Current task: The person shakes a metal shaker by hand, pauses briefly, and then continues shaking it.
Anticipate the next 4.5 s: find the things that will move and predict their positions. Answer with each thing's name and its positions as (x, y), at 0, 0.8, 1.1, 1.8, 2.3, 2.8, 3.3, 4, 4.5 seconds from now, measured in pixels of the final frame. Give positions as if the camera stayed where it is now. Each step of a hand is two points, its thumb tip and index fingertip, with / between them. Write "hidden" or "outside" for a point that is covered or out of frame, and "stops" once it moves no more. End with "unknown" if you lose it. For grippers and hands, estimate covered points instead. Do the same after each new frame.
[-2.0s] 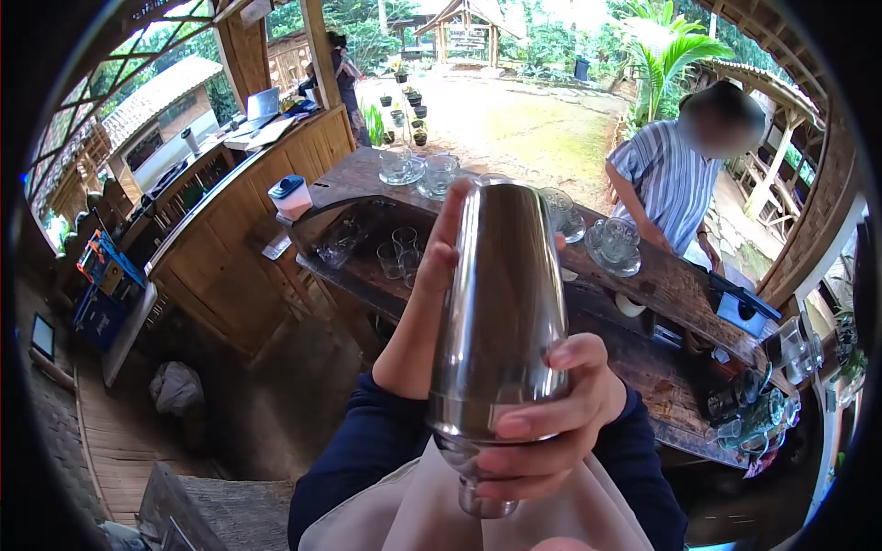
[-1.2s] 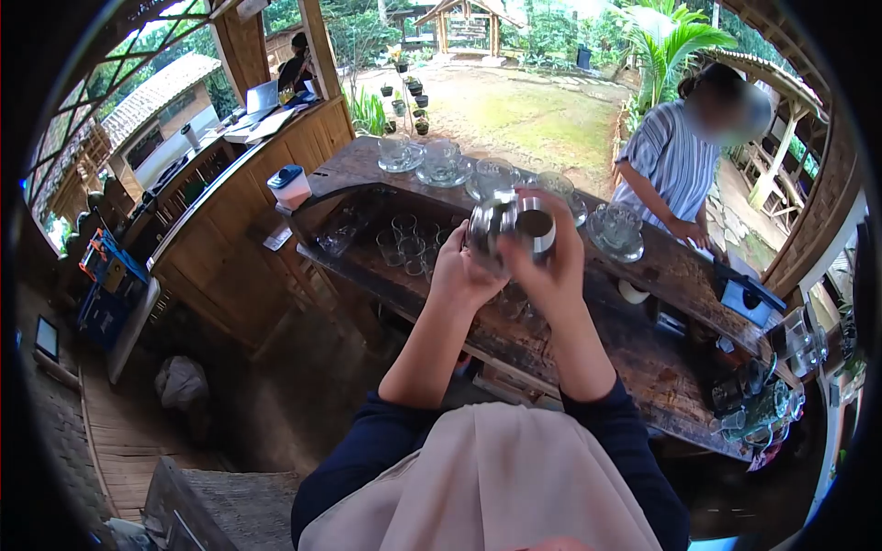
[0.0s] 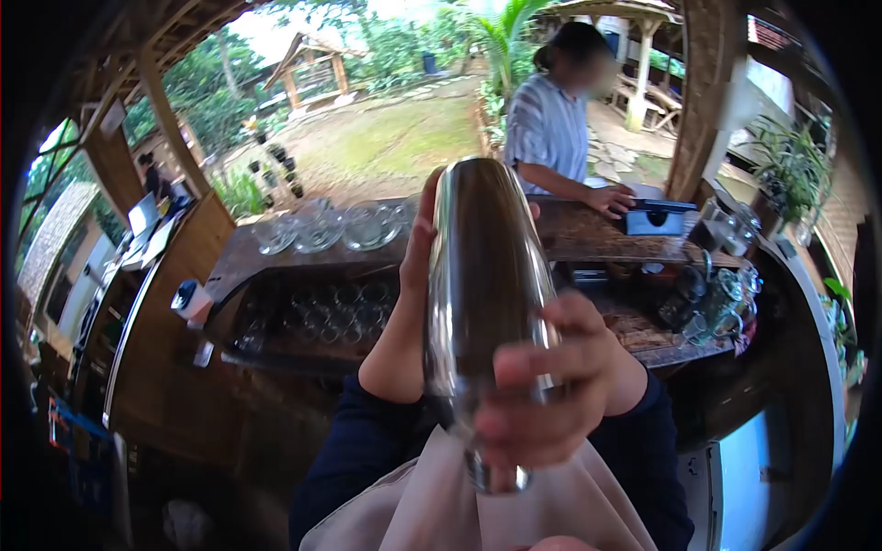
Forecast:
stainless steel cocktail shaker: (491, 317) (737, 198) (768, 280) (814, 256) (839, 294) (837, 350) (824, 359) (804, 279) (720, 251)
left hand: (410, 220)/(471, 185) (714, 163)/(736, 173) (770, 166)/(790, 178) (805, 191)/(824, 199) (824, 214)/(833, 222) unknown
right hand: (488, 390)/(479, 399) (742, 216)/(768, 179) (733, 341)/(775, 319) (813, 277)/(850, 257) unknown

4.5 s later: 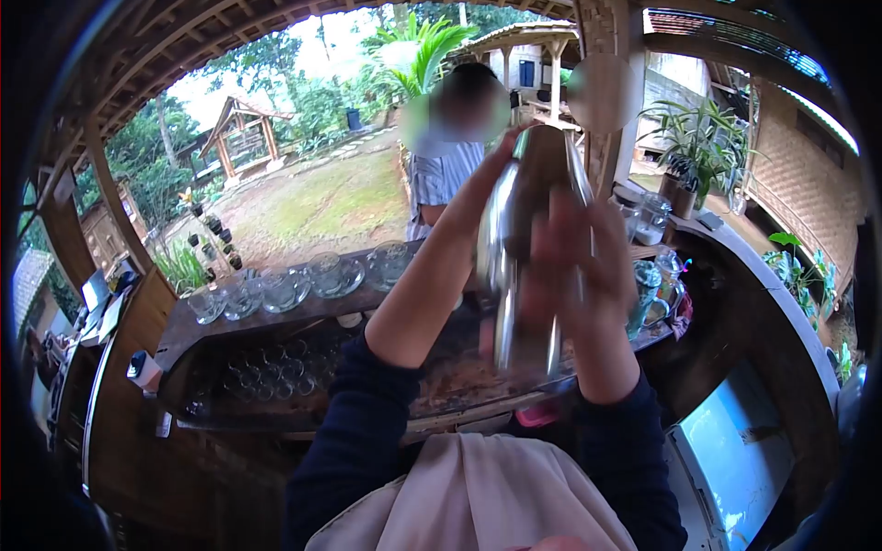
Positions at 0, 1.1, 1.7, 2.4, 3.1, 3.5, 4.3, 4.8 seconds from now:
stainless steel cocktail shaker: (532, 241) (297, 304) (279, 332) (264, 408) (280, 331) (297, 356) (328, 360) (412, 312)
left hand: (509, 146)/(539, 134) (296, 289)/(314, 281) (270, 324)/(286, 305) (214, 399)/(212, 324) (265, 324)/(277, 309) (264, 307)/(297, 294) (295, 282)/(334, 255) (401, 191)/(457, 187)
right hand: (512, 280)/(521, 258) (289, 330)/(282, 290) (262, 349)/(252, 318) (297, 459)/(293, 471) (271, 358)/(264, 319) (303, 404)/(290, 383) (327, 427)/(317, 436) (378, 357)/(368, 331)

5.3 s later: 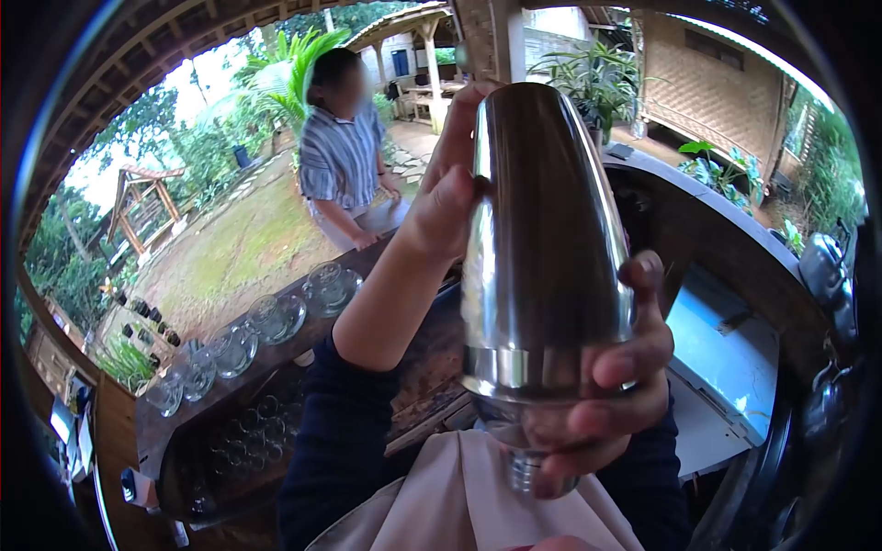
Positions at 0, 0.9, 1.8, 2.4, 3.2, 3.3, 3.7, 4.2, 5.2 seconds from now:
stainless steel cocktail shaker: (546, 275) (659, 247) (687, 217) (621, 189) (455, 261) (407, 327) (319, 374) (264, 434) (267, 494)
left hand: (460, 132)/(519, 110) (619, 101)/(636, 94) (625, 96)/(639, 94) (569, 83)/(587, 81) (425, 152)/(473, 155) (350, 242)/(394, 187) (277, 304)/(305, 268) (190, 394)/(209, 336) (196, 499)/(181, 409)
right hand: (518, 328)/(559, 340) (648, 205)/(695, 160) (680, 239)/(722, 252) (625, 191)/(665, 166) (447, 322)/(428, 299) (402, 397)/(384, 415) (353, 463)/(336, 476) (282, 462)/(241, 438) (301, 544)/outside

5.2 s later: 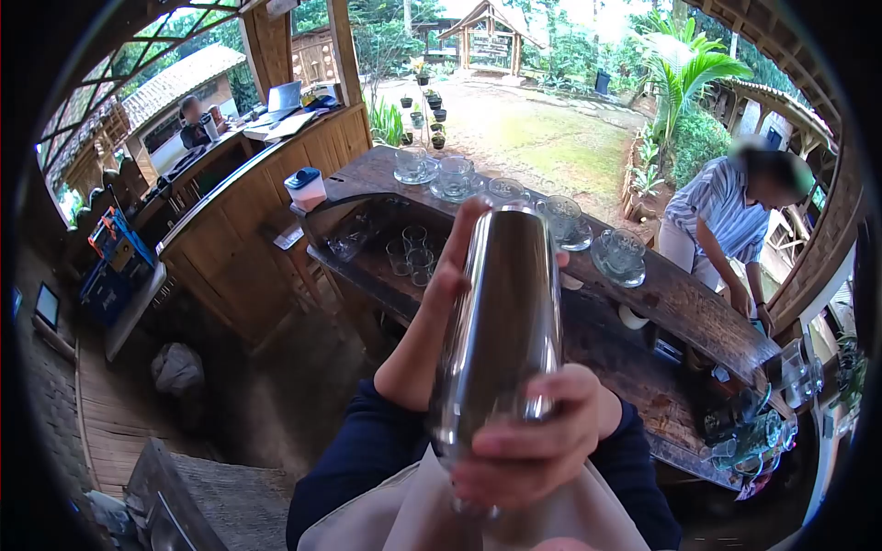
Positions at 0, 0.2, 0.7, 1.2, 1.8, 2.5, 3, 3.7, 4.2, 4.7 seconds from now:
stainless steel cocktail shaker: (496, 344) (494, 248) (496, 245) (511, 241) (507, 297) (507, 294) (519, 295) (509, 278) (519, 274) (512, 291)
left hand: (413, 267)/(503, 205) (476, 216)/(509, 215) (470, 226)/(495, 218) (477, 225)/(502, 222) (477, 231)/(532, 215) (463, 204)/(522, 208) (481, 214)/(538, 215) (478, 230)/(512, 229) (483, 225)/(519, 223) (486, 211)/(538, 210)
right hand: (450, 397)/(464, 444) (486, 271)/(503, 236) (478, 286)/(491, 244) (493, 264)/(513, 219) (481, 376)/(493, 363) (479, 356)/(496, 354) (496, 359)/(508, 353) (510, 312)/(518, 274) (510, 322)/(529, 275) (502, 373)/(507, 356)

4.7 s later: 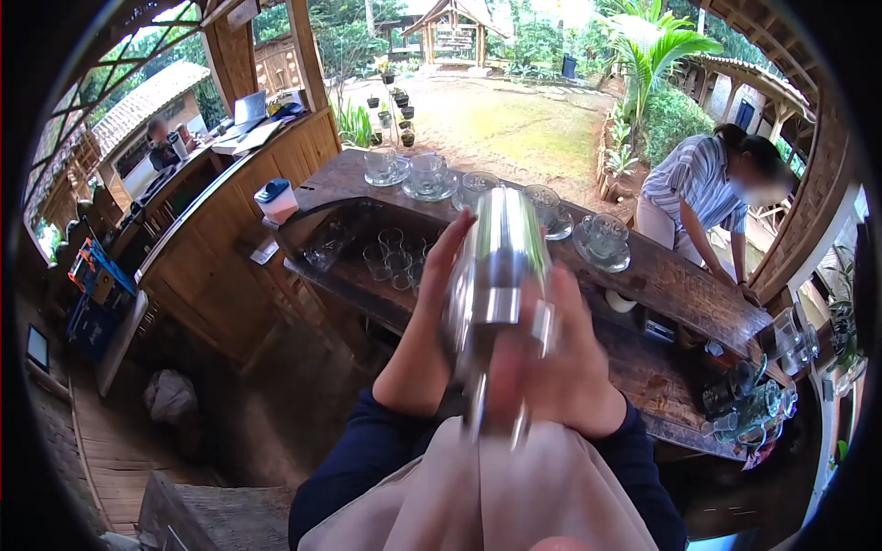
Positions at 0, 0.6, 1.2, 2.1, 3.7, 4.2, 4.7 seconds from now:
stainless steel cocktail shaker: (498, 296) (513, 350) (571, 305) (799, 438) (846, 367) (830, 336) (790, 279)
left hand: (462, 211)/(517, 205) (440, 244)/(501, 211) (526, 175)/(570, 175) unknown
right hand: (496, 386)/(498, 370) (512, 449)/(514, 468) (559, 368)/(562, 384) (771, 421)/(788, 404) unknown

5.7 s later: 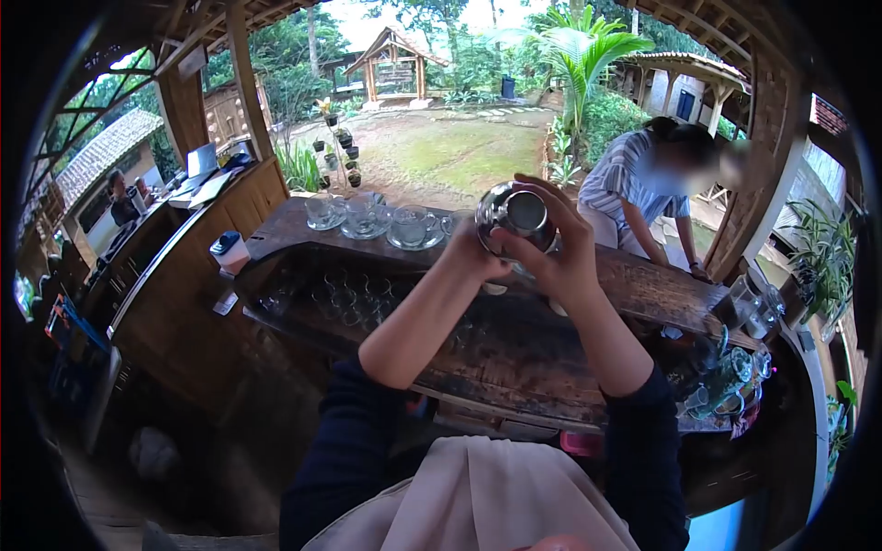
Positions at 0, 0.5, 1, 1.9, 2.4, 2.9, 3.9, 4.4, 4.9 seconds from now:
stainless steel cocktail shaker: (515, 220) (445, 216) (408, 238) (381, 287) (380, 290) (422, 267) (577, 214) (697, 225) (776, 271)
left hand: (491, 201)/(520, 201) (429, 218)/(448, 213) (386, 246)/(409, 240) (360, 259)/(382, 246) (364, 249)/(403, 239) (396, 219)/(433, 209) (573, 182)/(598, 190) (691, 182)/(716, 197) (759, 238)/(771, 249)
right hand: (508, 260)/(518, 217) (431, 246)/(440, 205) (399, 267)/(404, 228) (374, 321)/(378, 283) (381, 318)/(382, 286) (424, 311)/(420, 273) (574, 260)/(588, 218) (689, 257)/(720, 219) (770, 317)/(804, 261)

